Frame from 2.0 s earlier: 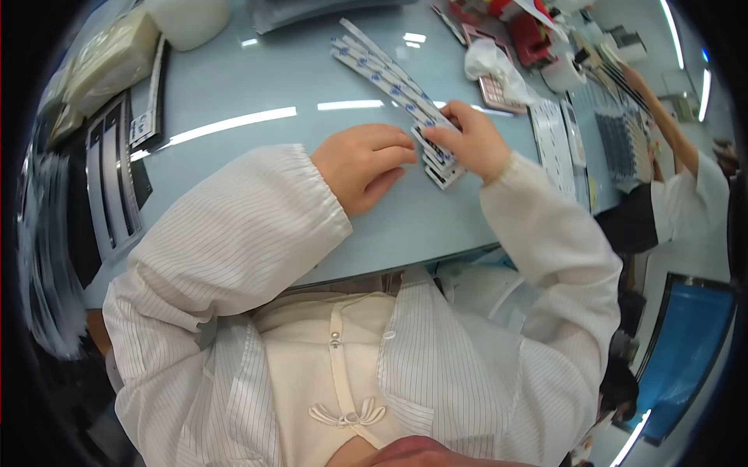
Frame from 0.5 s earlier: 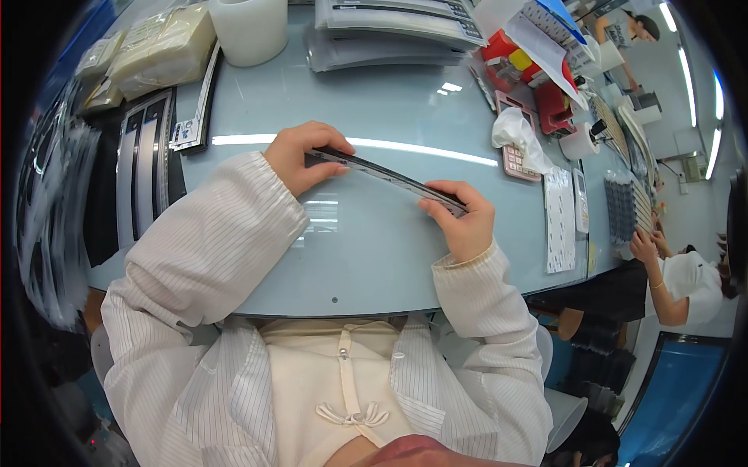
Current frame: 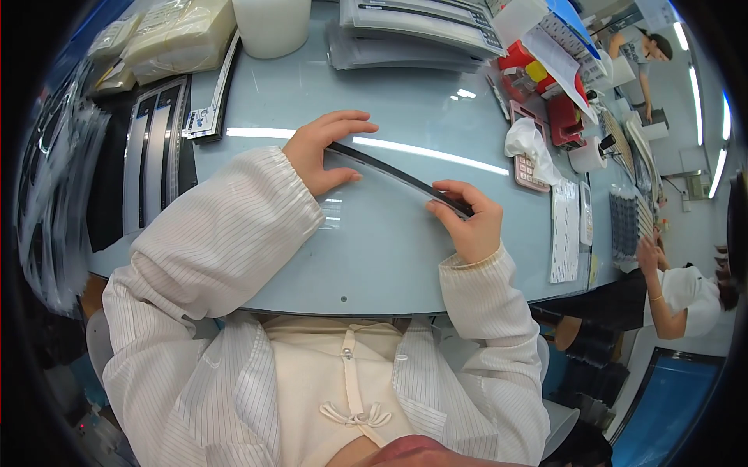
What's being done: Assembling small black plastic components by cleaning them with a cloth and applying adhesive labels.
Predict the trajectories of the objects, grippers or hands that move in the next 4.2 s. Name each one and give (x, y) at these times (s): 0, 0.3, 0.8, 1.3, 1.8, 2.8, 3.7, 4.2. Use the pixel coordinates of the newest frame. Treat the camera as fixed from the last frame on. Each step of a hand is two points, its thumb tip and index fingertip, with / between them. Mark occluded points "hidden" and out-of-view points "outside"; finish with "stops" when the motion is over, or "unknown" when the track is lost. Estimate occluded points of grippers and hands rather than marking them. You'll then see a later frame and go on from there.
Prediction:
bundle of strips with white adhesive backing: (397, 175) (387, 179) (387, 148) (253, 142) (224, 86) (216, 79) (220, 79) (223, 81)
left hand: (352, 174)/(375, 130) (350, 173)/(371, 119) (362, 135)/(344, 104) (257, 100)/(266, 117) (219, 119)/(214, 99) (211, 146)/(219, 82) (220, 139)/(225, 86) (163, 138)/(158, 99)
right hand: (434, 208)/(439, 187) (423, 211)/(431, 191) (406, 192)/(410, 181) (273, 182)/(265, 176) (233, 107)/(229, 108) (206, 123)/(218, 103) (353, 193)/(347, 174) (361, 190)/(362, 196)

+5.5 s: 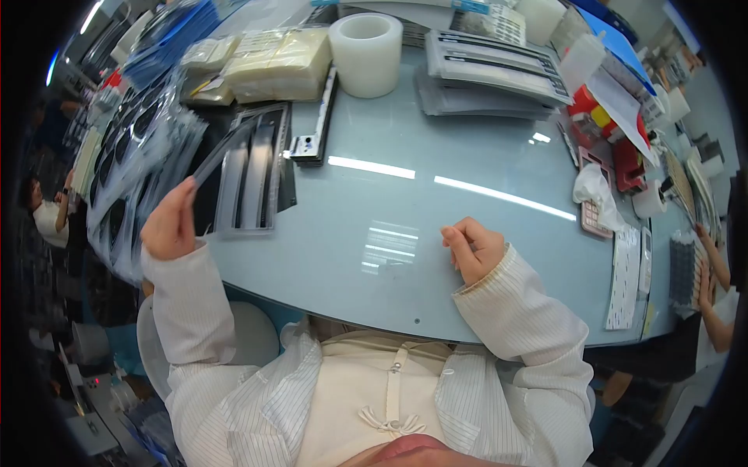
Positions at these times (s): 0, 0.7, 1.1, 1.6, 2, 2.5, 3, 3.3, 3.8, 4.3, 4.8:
clear plastic carrier sheet: (224, 149) (438, 231) (457, 184) (445, 192) (446, 194) (455, 233) (452, 220) (457, 228) (452, 227) (444, 225) (453, 223)
black L-shaped panel strip: (220, 149) (433, 214) (457, 164) (446, 189) hidden hidden hidden hidden hidden hidden hidden
black L-shaped panel strip: (234, 145) (458, 251) (447, 209) (451, 239) hidden hidden hidden hidden hidden hidden hidden
white and blue adhesive label sheet: (623, 278) (623, 278) (623, 278) (623, 278) (623, 278) (623, 278) (623, 278) (625, 276) (649, 274) (679, 283) (673, 282)
left hand: (180, 198)/(183, 183) (351, 315)/(370, 309) (422, 212)/(442, 166) (466, 193)/(484, 153) (464, 202)/(481, 155) (468, 243)/(476, 178) (460, 223)/(485, 180) (465, 231)/(488, 189) (460, 228)/(481, 189) (448, 220)/(474, 186) (460, 227)/(485, 186)
right hand: (446, 226)/(446, 239) (523, 171)/(484, 175) (489, 200)/(487, 168) (455, 232)/(465, 202) (455, 236)/(474, 204) (487, 298)/(529, 251) (598, 330)/(617, 321) (606, 328)/(614, 322) (654, 337)/(655, 336) (665, 351)/(664, 354) (658, 350)/(659, 352)

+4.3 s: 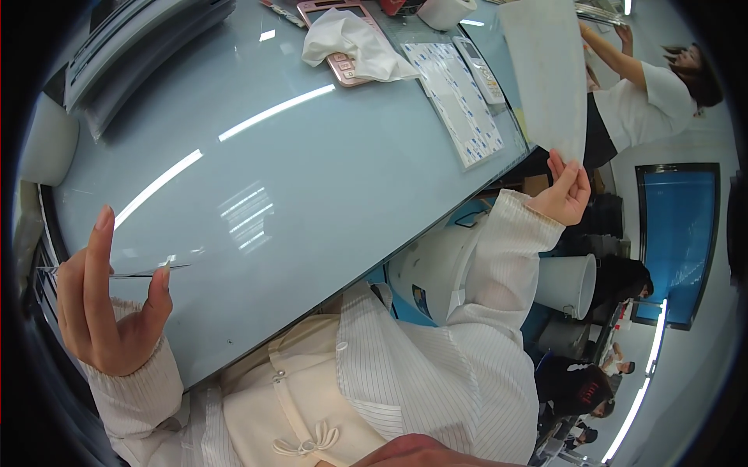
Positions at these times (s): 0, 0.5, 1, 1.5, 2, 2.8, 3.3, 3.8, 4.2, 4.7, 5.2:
clear plastic carrier sheet: (134, 272) (133, 268) (138, 276) (136, 279) (137, 283) (135, 286) (125, 310) (114, 333) (122, 372) (200, 137) (248, 102)
black L-shaped panel strip: hidden hidden hidden hidden hidden hidden hidden (129, 310) (122, 327) (65, 285) (109, 232)
black L-shaped panel strip: hidden hidden hidden hidden hidden hidden hidden (149, 352) (166, 388) (219, 200) (254, 142)
white and blue adhesive label sheet: (547, 79) (540, 82) (493, 99) (462, 92) (462, 95) (502, 90) (426, 141) stops
left hand: (141, 256)/(105, 222) (150, 255)/(110, 212) (154, 263)/(110, 217) (163, 264)/(118, 216) (163, 265)/(120, 219) (161, 268)/(112, 220) (150, 282)/(89, 222) unknown
right hand: (575, 161)/(575, 163) (564, 162)/(566, 163) (520, 153)/(532, 155) (460, 151)/(501, 127) (488, 144)/(504, 132) (522, 136)/(535, 142) (468, 160)/(500, 129) (197, 333)/(151, 322) (173, 361)/(111, 348) (290, 133)/(281, 71) (415, 95)/(380, 61)

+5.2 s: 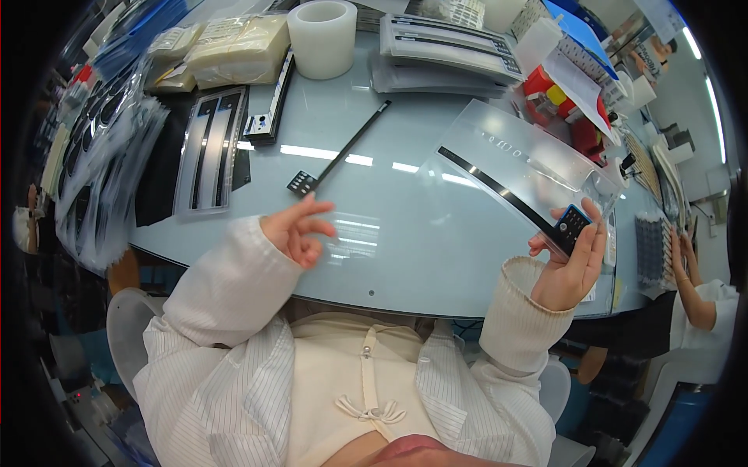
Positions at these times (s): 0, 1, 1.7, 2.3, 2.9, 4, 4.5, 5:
clear plastic carrier sheet: (520, 175) (514, 208) (480, 241) (456, 195) (593, 245) (559, 227) (417, 251) (312, 288)
black L-shaped panel strip: (347, 147) (347, 147) (347, 147) (347, 147) (347, 147) (358, 165) stops
black L-shaped panel strip: (508, 196) (455, 262) (429, 308) (410, 233) (388, 182) (385, 170) stops
left hand: (307, 193)/(321, 208) (469, 341)/(462, 274) (441, 303)/(424, 272) (379, 280)/(376, 271) (338, 218)/(329, 226) (354, 264)/(351, 220) (294, 218)/(318, 209) (230, 284)/(237, 275)
right hand: (593, 225)/(584, 202) (506, 331)/(483, 289) (452, 325)/(444, 301) (491, 275)/(471, 275) (623, 300)/(602, 290) (616, 318)/(589, 311) (541, 262)/(515, 280) (406, 285)/(416, 289)

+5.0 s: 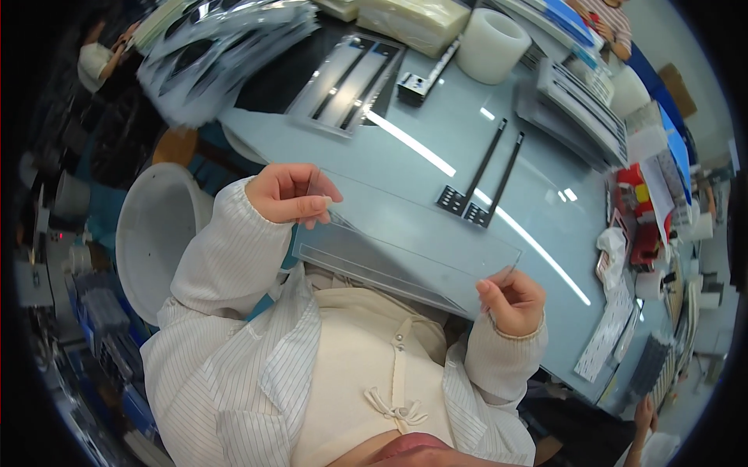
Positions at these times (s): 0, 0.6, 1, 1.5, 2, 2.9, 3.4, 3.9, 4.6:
clear plastic carrier sheet: (403, 245) (265, 230) hidden hidden hidden hidden hidden hidden hidden
clear plastic carrier sheet: (347, 83) (347, 83) (347, 83) (347, 83) (349, 82) (493, 187) (510, 198) (502, 240) (522, 247)
black L-shaped panel strip: (338, 79) (338, 79) (338, 79) (338, 79) (341, 76) (499, 178) (504, 184) (488, 238) (506, 250)
black L-shaped panel strip: (363, 90) (363, 90) (363, 90) (363, 90) (366, 85) (521, 228) (537, 229) (496, 278) (523, 294)
left hand: (325, 201)/(333, 198) (211, 213)/(213, 214) (238, 158)/(236, 166) (321, 138)/(337, 100) (313, 122)/(322, 107) (405, 229)/(419, 231) (468, 211)/(492, 133) (484, 212)/(509, 187) (509, 233)/(534, 209)
right hand: (481, 284)/(485, 292) (441, 260)/(440, 261) (499, 246)/(491, 240) (516, 247)/(515, 239) (518, 252)/(516, 246) (507, 216)/(483, 205) (473, 263)/(472, 260) (522, 265)/(555, 234) (566, 264)/(561, 249)

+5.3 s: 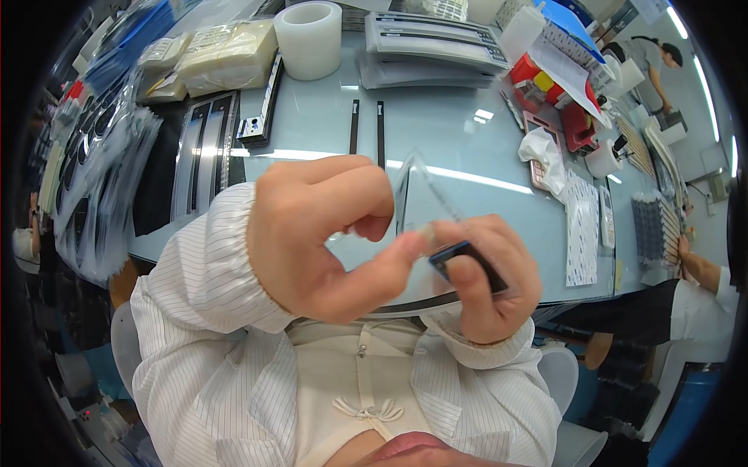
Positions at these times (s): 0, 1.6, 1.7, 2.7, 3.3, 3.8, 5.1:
clear plastic carrier sheet: (427, 228) (418, 237) (412, 238) (483, 247) (543, 239) (537, 257) hidden
black L-shaped panel strip: (403, 204) (322, 157) stops
black L-shaped panel strip: (450, 297) (452, 286) (451, 287) (393, 283) (353, 161) (403, 167) (403, 167)
left hand: (403, 241)/(358, 229) (378, 283)/(377, 282) (389, 288)/(390, 280) (365, 279)/(331, 288) (312, 192)/(323, 202) (406, 253)/(412, 261) (158, 271)/(158, 267)
right hand: (441, 267)/(437, 231) (523, 251)/(496, 248) (513, 261)/(487, 252) (621, 273)/(562, 280) (645, 270)/(609, 276) (647, 288)/(605, 297) (518, 182)/(502, 218)

